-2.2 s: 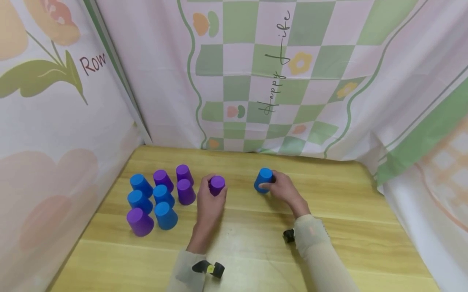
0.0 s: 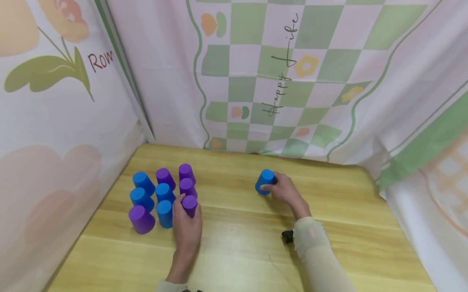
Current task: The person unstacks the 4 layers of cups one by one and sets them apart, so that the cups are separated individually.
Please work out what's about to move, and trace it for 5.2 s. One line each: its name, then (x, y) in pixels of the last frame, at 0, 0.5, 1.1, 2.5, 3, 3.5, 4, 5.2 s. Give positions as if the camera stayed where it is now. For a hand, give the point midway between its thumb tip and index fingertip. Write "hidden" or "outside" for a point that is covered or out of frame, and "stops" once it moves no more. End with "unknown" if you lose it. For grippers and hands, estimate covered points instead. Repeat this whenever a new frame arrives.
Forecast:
blue plastic cup: (265, 182) (265, 182) (265, 182) (260, 179) (255, 178) (250, 180) (243, 185) (217, 211)
left hand: (201, 199) (201, 198) (249, 180) (272, 176) (268, 176) (262, 178) (256, 182) (230, 206)
right hand: (274, 182) (274, 182) (285, 178) (297, 185) (294, 186) (293, 186) (293, 186) (288, 186)

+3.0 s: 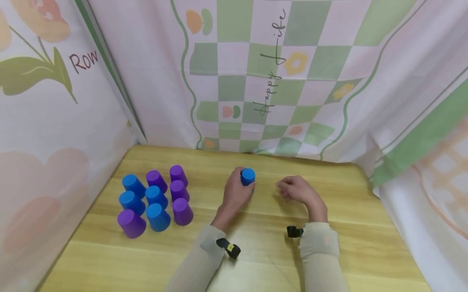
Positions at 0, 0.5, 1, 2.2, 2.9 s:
blue plastic cup: (248, 178) (242, 181) (235, 186) (208, 213) (185, 228)
left hand: (260, 176) (255, 178) (248, 182) (221, 208) (200, 222)

